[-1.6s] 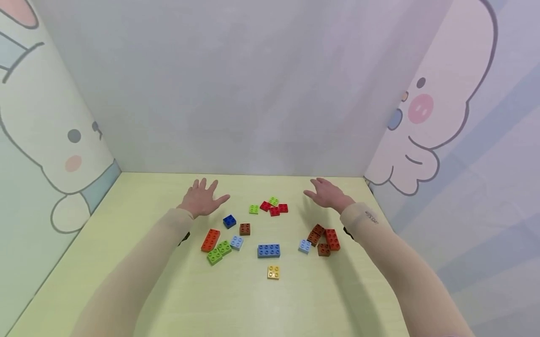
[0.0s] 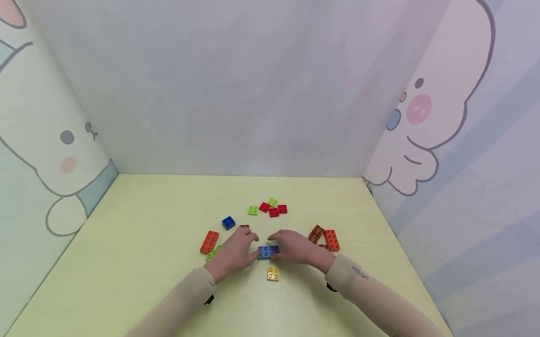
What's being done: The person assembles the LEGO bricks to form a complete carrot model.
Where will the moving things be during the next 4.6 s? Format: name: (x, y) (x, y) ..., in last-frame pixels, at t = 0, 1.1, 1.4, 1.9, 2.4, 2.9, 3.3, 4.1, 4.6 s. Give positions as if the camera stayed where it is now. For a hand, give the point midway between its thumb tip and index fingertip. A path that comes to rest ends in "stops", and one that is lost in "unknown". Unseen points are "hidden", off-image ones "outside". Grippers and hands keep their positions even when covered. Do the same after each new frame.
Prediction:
long blue brick: (268, 252) (272, 242) (274, 239) (275, 242) (271, 244) stops
small yellow brick: (273, 273) (272, 272) (268, 265) (268, 254) (268, 254) hidden hidden hidden hidden
left hand: (260, 251) (270, 277) (267, 270) (265, 259) (265, 256) stops
right hand: (269, 253) (273, 246) (275, 242) (275, 246) (269, 249) stops

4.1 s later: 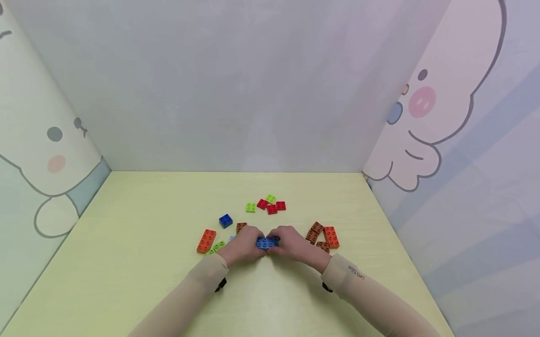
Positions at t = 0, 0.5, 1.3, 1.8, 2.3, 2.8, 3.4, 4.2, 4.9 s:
long orange brick: (331, 237) (331, 237) (331, 237) (331, 237) (331, 237) (330, 235) (329, 233) (327, 219) (291, 228)
right hand: (266, 249) (266, 250) (266, 250) (266, 251) (276, 248) (310, 228) (331, 233) (327, 224) (287, 233)

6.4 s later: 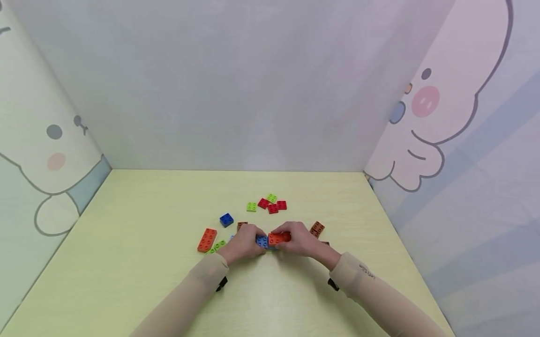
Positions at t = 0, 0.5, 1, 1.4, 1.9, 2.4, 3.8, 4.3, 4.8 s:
long orange brick: (207, 240) (207, 240) (207, 240) (207, 240) (207, 240) hidden (222, 226) (251, 239) (257, 241)
left hand: (266, 249) (266, 249) (266, 248) (266, 248) (262, 245) (226, 228) (224, 230) (256, 242) (262, 245)

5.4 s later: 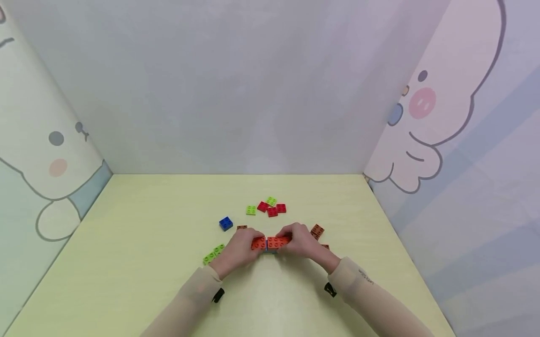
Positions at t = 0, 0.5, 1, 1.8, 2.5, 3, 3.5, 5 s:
right hand: (276, 249) (276, 248) (276, 248) (276, 248) (277, 247) (278, 246) (281, 245) (318, 235)

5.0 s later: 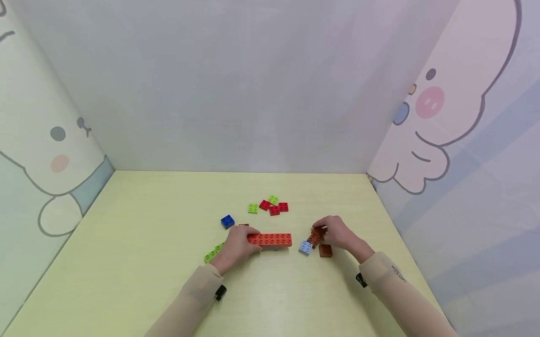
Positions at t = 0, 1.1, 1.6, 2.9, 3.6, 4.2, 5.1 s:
small brown brick: (318, 231) (304, 225) (294, 228) (290, 230) stops
right hand: (320, 235) (303, 229) (292, 233) (288, 235) (286, 237) stops

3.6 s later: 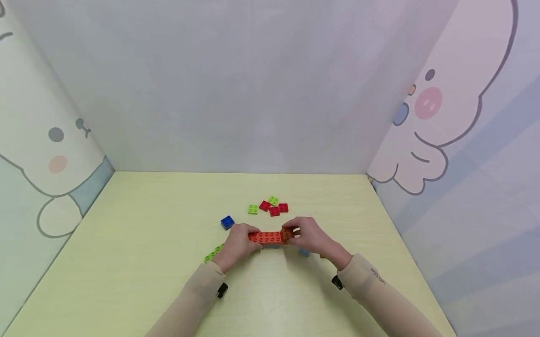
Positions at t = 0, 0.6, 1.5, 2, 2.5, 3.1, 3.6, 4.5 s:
left hand: (262, 243) (262, 242) (262, 243) (262, 243) (263, 243) (263, 245) (259, 243) (245, 237)

